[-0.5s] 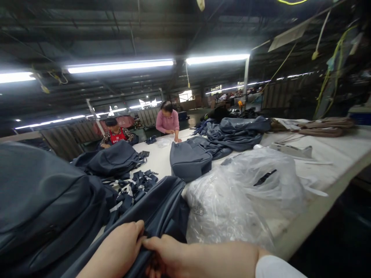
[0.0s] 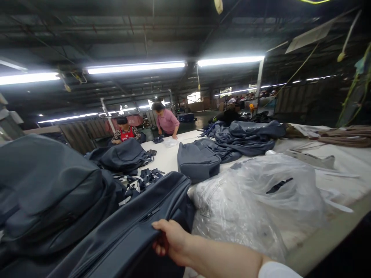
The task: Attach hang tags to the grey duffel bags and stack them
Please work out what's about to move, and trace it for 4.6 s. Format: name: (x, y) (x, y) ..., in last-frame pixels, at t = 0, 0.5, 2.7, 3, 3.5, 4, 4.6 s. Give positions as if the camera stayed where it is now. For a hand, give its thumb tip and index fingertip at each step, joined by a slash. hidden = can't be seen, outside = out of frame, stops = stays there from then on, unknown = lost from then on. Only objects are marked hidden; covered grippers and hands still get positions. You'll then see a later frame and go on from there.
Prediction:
grey duffel bag: (136, 236) outside hidden outside outside outside outside
folded grey shoulder strap: hidden hidden hidden (95, 227) outside outside outside
right hand: (157, 226)/(155, 240) (153, 228)/(156, 260) (90, 237)/(97, 233) (76, 205)/(80, 210) outside outside outside

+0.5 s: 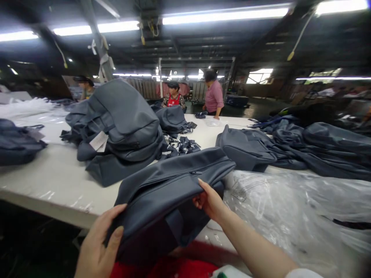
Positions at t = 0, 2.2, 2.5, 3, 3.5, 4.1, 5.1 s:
grey duffel bag: (171, 201) hidden (170, 200) (165, 213) (171, 216) (172, 215) (169, 217)
folded grey shoulder strap: hidden hidden (157, 158) (103, 257) (125, 244) (131, 258) (134, 246)
right hand: (199, 180)/(196, 200) (149, 163)/(152, 163) (149, 138)/(150, 142) (154, 210)/(140, 217) (152, 213)/(136, 221) (120, 248)/(120, 246) (138, 246)/(133, 242)

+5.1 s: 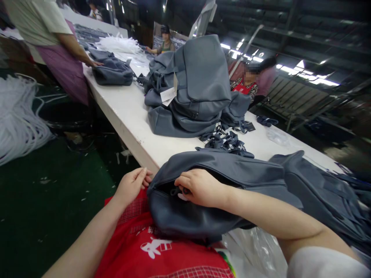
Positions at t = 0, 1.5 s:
left hand: (150, 171)/(154, 177) (154, 187)/(152, 191)
right hand: (180, 194)/(176, 188) (158, 185)/(163, 187)

